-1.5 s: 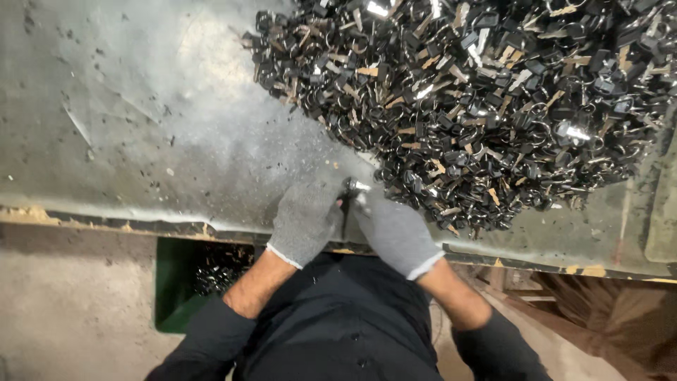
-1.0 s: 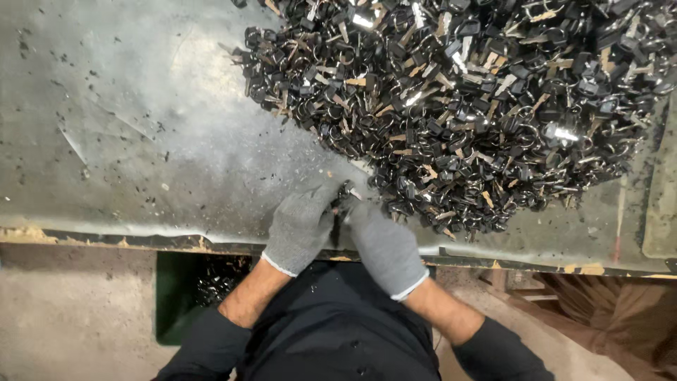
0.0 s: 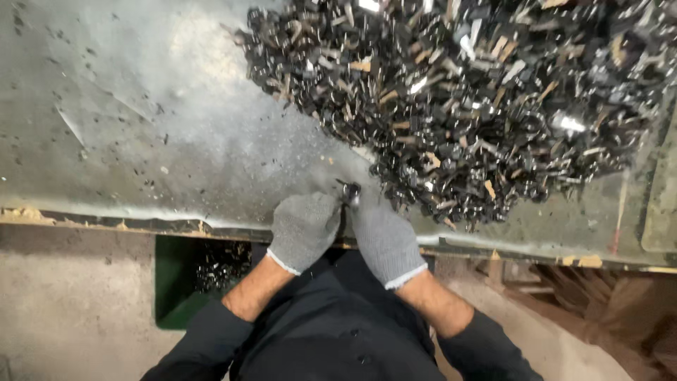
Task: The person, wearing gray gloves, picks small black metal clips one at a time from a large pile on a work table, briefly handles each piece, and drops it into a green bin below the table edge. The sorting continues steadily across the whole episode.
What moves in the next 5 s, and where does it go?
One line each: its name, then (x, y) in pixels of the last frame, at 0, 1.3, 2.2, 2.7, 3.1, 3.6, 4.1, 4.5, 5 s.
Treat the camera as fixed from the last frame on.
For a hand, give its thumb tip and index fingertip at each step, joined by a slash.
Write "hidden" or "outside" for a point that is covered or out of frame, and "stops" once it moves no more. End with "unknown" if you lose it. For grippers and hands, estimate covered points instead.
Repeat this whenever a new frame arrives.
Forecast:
small metal hand cutter: (354, 198) (348, 191) (352, 189) (351, 187) (348, 192) (353, 194) (347, 200) (353, 196) (357, 211)
black-headed keys on a ring: (349, 190) (344, 175) (350, 172) (349, 174) (345, 171) (347, 174) (348, 185) (351, 188) (301, 215)
left hand: (336, 207)/(331, 208) (332, 195)/(334, 187) (334, 194)/(341, 171) (335, 194)/(342, 173) (331, 199)/(343, 181) (333, 199)/(337, 173) (329, 204)/(340, 188) (333, 203)/(340, 190) (286, 226)/(297, 207)
right hand: (357, 205)/(372, 193) (358, 204)/(367, 189) (361, 198)/(376, 194) (352, 197)/(367, 183) (356, 206)/(366, 196) (355, 208)/(369, 190) (359, 214)/(366, 199) (363, 203)/(371, 196) (355, 223)/(370, 207)

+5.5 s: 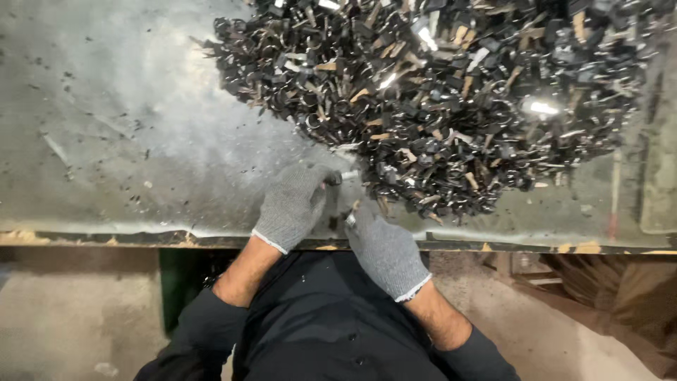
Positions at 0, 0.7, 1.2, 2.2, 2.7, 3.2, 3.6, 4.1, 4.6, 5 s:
small metal hand cutter: (350, 217) (337, 207) (335, 194) (334, 198) (340, 203) (342, 193) (333, 215) (342, 205) (335, 194) (340, 190)
black-headed keys on a ring: (334, 178) (325, 191) (325, 176) (327, 179) (330, 194) (331, 188) (318, 182) (331, 180) (332, 181) (332, 174)
left hand: (325, 188)/(331, 179) (321, 198)/(322, 182) (317, 197)/(321, 180) (312, 200)/(327, 181) (322, 202)/(311, 203) (328, 206)/(316, 209) (321, 185)/(315, 173) (321, 199)/(323, 179) stops
right hand: (352, 231)/(364, 207) (338, 219)/(356, 178) (340, 200)/(348, 189) (348, 207)/(354, 197) (349, 220)/(356, 208) (339, 206)/(355, 196) (339, 228)/(348, 208) (340, 216)/(346, 193) (348, 204)/(354, 192) (362, 204)/(358, 184)

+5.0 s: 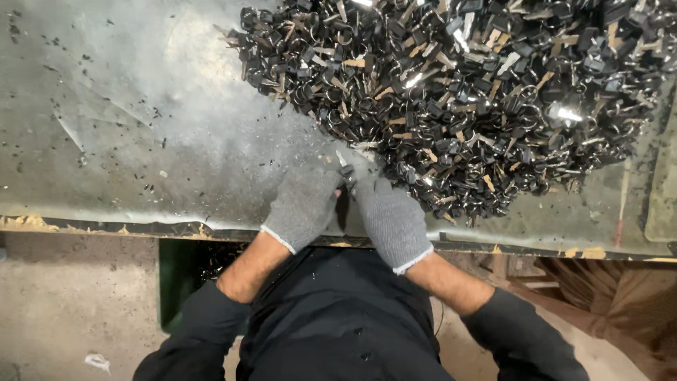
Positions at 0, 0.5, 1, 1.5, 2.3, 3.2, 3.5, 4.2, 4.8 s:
black-headed keys on a ring: (346, 173) (341, 177) (343, 178) (345, 179) (342, 174) (346, 168) (341, 170) (346, 186) (345, 189)
left hand: (336, 194)/(336, 182) (334, 194)/(337, 175) (333, 195)/(343, 175) (336, 194)/(341, 175) (334, 196)/(338, 187) (330, 191)/(332, 162) (333, 195)/(340, 179) (333, 199)/(328, 191) (334, 207)/(328, 210)
right hand: (375, 203)/(372, 183) (358, 207)/(367, 204) (368, 206)/(370, 191) (365, 203)/(366, 197) (357, 203)/(364, 182) (356, 194)/(369, 182) (355, 197)/(362, 191) (358, 204)/(374, 191) (354, 203)/(365, 181)

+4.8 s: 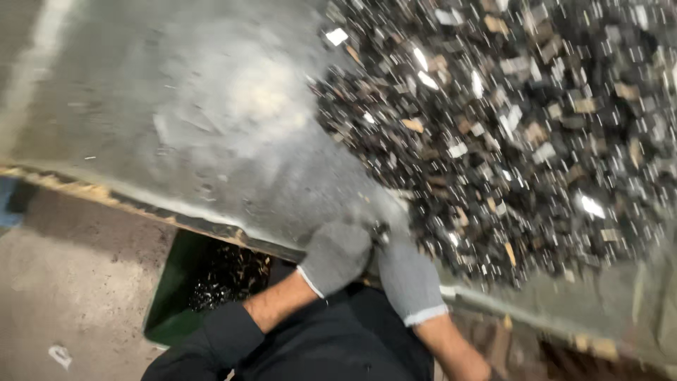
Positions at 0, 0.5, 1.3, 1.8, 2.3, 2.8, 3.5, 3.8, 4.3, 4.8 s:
small metal hand cutter: (383, 237) (397, 245) (382, 241) (379, 247) (372, 250) (383, 245) (380, 234) (382, 234) (387, 230) (381, 247)
black-headed keys on a ring: hidden hidden hidden hidden (389, 203) (375, 221) (373, 223) (377, 221) (374, 223) (375, 229)
left hand: (365, 243)/(359, 245) (365, 252)/(346, 248) (364, 240)/(371, 228) (355, 244)/(359, 227) (392, 208)/(394, 199) (364, 234)/(367, 210) (363, 238)/(369, 229) (363, 238)/(372, 222) (362, 239)/(365, 228) (365, 247)/(359, 246)
right hand: (384, 245)/(398, 227) (387, 256)/(402, 230) (384, 251)/(393, 251) (374, 256)/(391, 230) (380, 266)/(387, 260) (378, 254)/(404, 216) (385, 246)/(394, 237) (380, 246)/(389, 247) (386, 246)/(393, 236) (384, 261)/(400, 232)

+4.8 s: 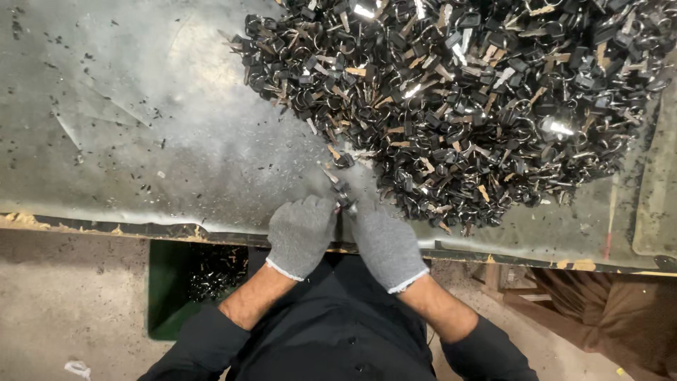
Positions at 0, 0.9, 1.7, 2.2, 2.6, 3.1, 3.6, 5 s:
small metal hand cutter: (351, 208) (371, 194) (347, 193) (348, 179) (368, 183) (352, 193) stops
black-headed keys on a ring: (341, 192) (343, 189) (346, 181) (344, 170) hidden hidden hidden hidden
black-headed keys on a ring: (342, 160) (342, 160) (342, 160) (342, 160) (340, 174) (350, 185) (354, 187) (351, 182)
left hand: (333, 212)/(327, 213) (327, 193)/(338, 178) (331, 202)/(339, 180) (333, 188)/(340, 175) (328, 190)/(332, 165) (328, 201)/(338, 181) (325, 200)/(337, 178) (329, 202)/(331, 187)
right hand: (356, 222)/(368, 189) (370, 209)/(379, 207) (360, 216)/(366, 192) (359, 196)/(359, 187) (363, 197)/(377, 194) (353, 213)/(364, 204) (356, 210)/(362, 199) (360, 208)/(365, 196)

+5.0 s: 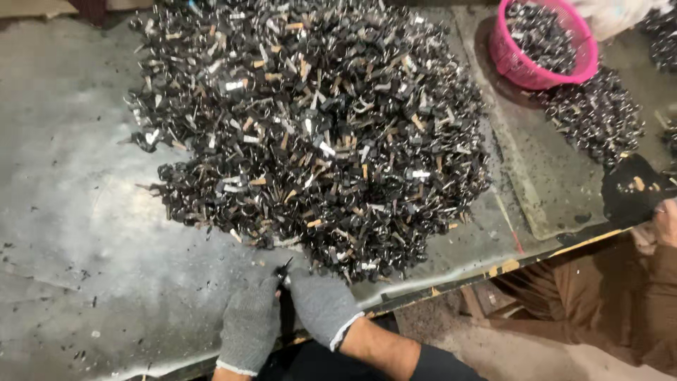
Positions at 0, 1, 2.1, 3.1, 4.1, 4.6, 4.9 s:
small metal hand cutter: (288, 280) (290, 280) (291, 285) (294, 286) (292, 287) (300, 292) (295, 285)
left hand: (276, 296)/(274, 280) (274, 296)/(272, 281) (279, 298)/(279, 286) (277, 301)/(277, 288) (275, 297)/(284, 274) (278, 298)/(272, 295) (276, 301)/(273, 304)
right hand: (303, 291)/(305, 277) (297, 299)/(299, 287) (309, 292)/(313, 283) (305, 301)/(309, 280) (309, 290)/(308, 275) (309, 303)/(313, 284) (294, 303)/(300, 281)

